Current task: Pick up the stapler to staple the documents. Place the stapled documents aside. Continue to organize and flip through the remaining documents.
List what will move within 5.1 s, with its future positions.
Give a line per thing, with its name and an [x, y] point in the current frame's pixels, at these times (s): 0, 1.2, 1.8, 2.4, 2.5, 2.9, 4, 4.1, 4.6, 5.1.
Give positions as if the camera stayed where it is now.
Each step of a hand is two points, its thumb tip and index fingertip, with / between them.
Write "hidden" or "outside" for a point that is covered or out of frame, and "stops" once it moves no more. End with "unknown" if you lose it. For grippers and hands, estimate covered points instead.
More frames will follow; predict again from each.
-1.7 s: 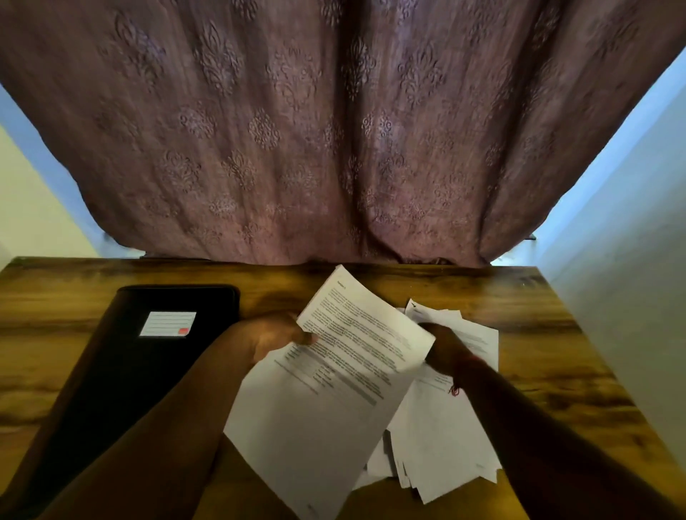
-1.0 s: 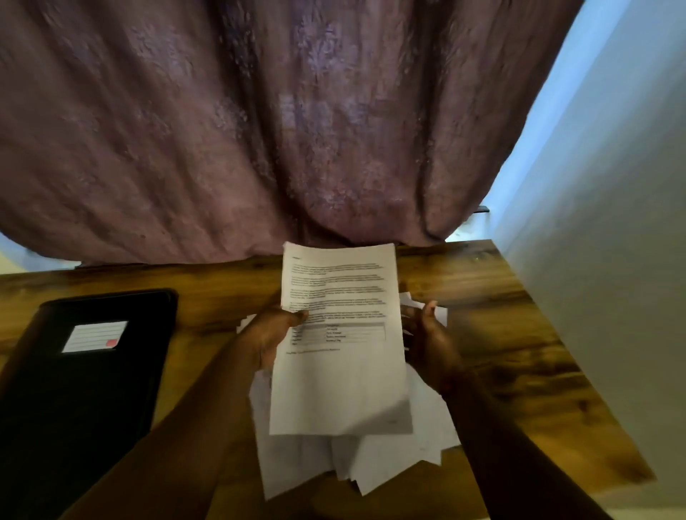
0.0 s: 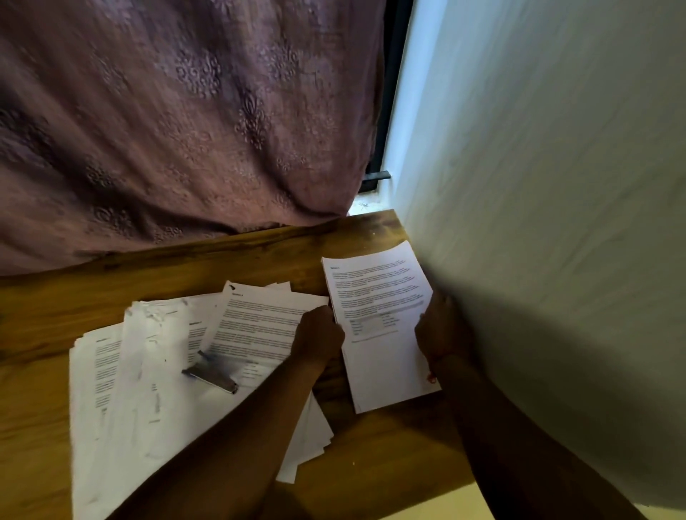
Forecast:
neat stack of printed documents: [386, 325] [401, 322] stops
small metal stapler: [211, 373] [194, 378] [325, 341] [311, 334] [309, 333] [318, 347] stops
loose pile of printed papers: [188, 391] [188, 391] [187, 411] [187, 413] [185, 414] [174, 421] [157, 419] [157, 419] [161, 421] [162, 423]
left hand: [337, 323]/[339, 327] [181, 388]/[187, 353] [196, 393]/[180, 389] [176, 407]/[161, 413] [174, 412]/[159, 416] [160, 390]/[158, 392] [151, 379]/[158, 356] [151, 384]/[157, 359] [134, 374]/[129, 362] [146, 374]/[145, 353]
right hand: [427, 312]/[431, 299] [186, 401]/[186, 369] [314, 343]/[331, 335] [302, 340]/[320, 328] [296, 336]/[313, 319] [183, 402]/[203, 362] [149, 370]/[168, 366] [164, 367]/[175, 357] [176, 374]/[174, 358] [154, 395]/[162, 389]

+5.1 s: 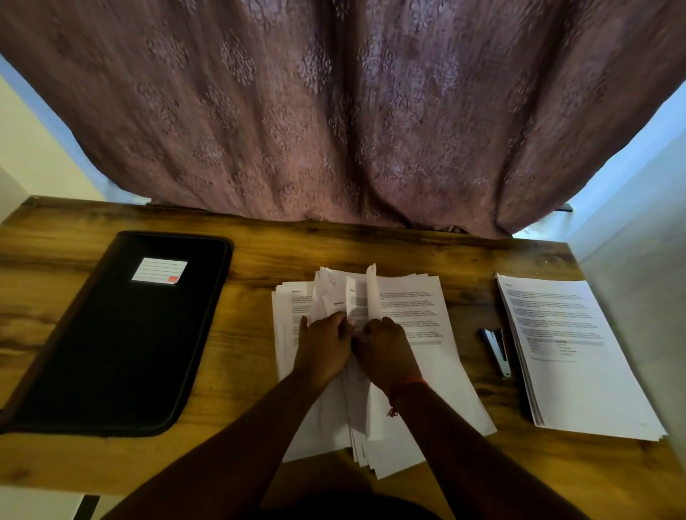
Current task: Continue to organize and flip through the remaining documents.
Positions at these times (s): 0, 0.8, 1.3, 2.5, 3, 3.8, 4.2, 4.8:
loose pile of printed papers: [373, 370] [379, 388] [374, 394] [370, 368] stops
single printed sheet: [357, 306] [350, 243] [390, 274] hidden hidden hidden hidden hidden
left hand: [350, 326]/[348, 308] [305, 195]/[314, 189] [362, 281]/[362, 280] [350, 328]/[352, 309] [338, 325]/[335, 309] [341, 330]/[332, 321] [355, 320]/[354, 308] [352, 327]/[318, 306]
right hand: [353, 345]/[355, 342] [385, 296]/[387, 287] [357, 318]/[374, 282] [349, 313]/[360, 320] [366, 321]/[368, 312] stops

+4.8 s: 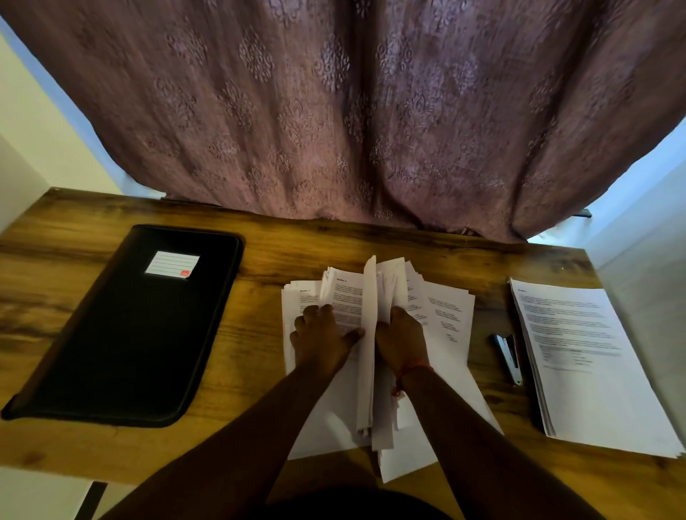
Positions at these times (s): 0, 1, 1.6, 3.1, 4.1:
loose pile of printed papers: [377, 370] [390, 375] [399, 412] [388, 366] [389, 364]
single printed sheet: [345, 311] [353, 305] [369, 314] hidden hidden
left hand: [361, 328]/[327, 305] [361, 254]/[355, 241] [348, 270]/[349, 261] [338, 325]/[336, 321] [362, 323]/[333, 305]
right hand: [373, 323]/[378, 311] [368, 315]/[376, 318] [469, 284]/[463, 273] [373, 334]/[377, 319] [365, 335]/[378, 317]

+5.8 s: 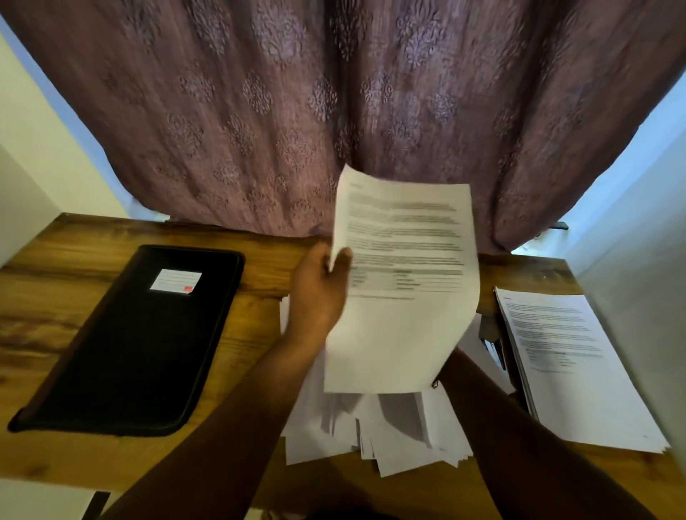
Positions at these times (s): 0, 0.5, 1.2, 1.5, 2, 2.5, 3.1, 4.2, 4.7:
loose pile of printed papers: [386, 418] [401, 400] [380, 375] stops
single printed sheet: [402, 284] [363, 341] hidden hidden hidden hidden hidden hidden hidden
left hand: [344, 253]/[345, 263] [331, 309]/[328, 298] [356, 320]/[363, 314] [361, 321]/[364, 320] [340, 331]/[344, 332] [335, 350]/[334, 344] [334, 347]/[322, 334] [333, 336]/[314, 324] [347, 333]/[339, 325]
right hand: [413, 313]/[413, 332] [434, 316]/[445, 271] [358, 319]/[363, 325] [359, 316]/[368, 312] [374, 331]/[381, 301] [354, 342]/[358, 292] [370, 343]/[373, 328] stops

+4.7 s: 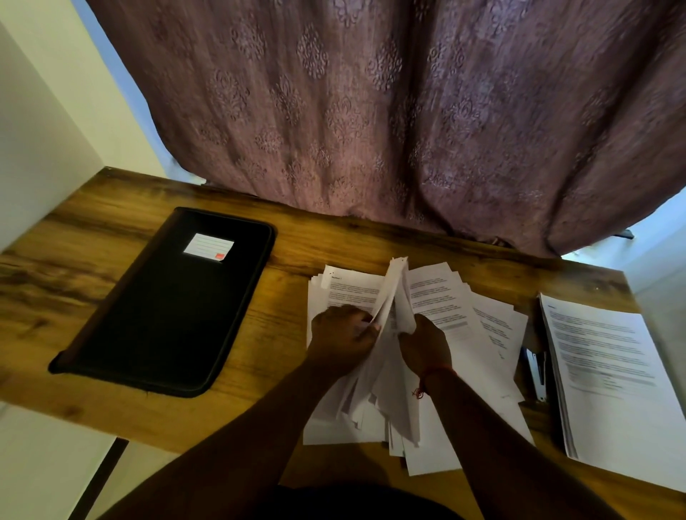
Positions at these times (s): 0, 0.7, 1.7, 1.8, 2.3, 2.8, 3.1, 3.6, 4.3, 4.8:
left hand: [377, 323]/[368, 313] [355, 315]/[343, 306] [380, 335]/[345, 306] [383, 336]/[346, 308] [373, 314]/[361, 299] [371, 337]/[357, 297] [370, 340]/[358, 306] [369, 331]/[361, 320] [367, 337]/[360, 318] [369, 316]/[369, 314]

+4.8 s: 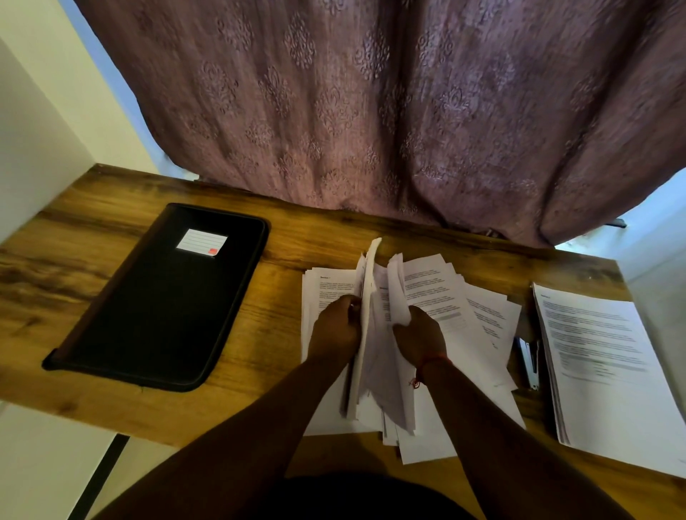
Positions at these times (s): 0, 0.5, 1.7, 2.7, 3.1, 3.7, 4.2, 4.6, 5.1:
loose pile of printed papers: [403, 356] [402, 355] [398, 406] [394, 354] [397, 353] [401, 354] stops
left hand: [362, 308]/[362, 307] [353, 312]/[345, 299] [329, 261]/[344, 252] [343, 313]/[351, 312] [309, 309]/[301, 297] [325, 296]/[329, 291] [333, 306]/[293, 288] [336, 302]/[324, 279] [341, 307]/[317, 278]
right hand: [392, 325]/[398, 314] [398, 322]/[401, 307] [451, 295]/[450, 297] [368, 327]/[372, 316] [396, 330]/[397, 325] [399, 326]/[401, 321] stops

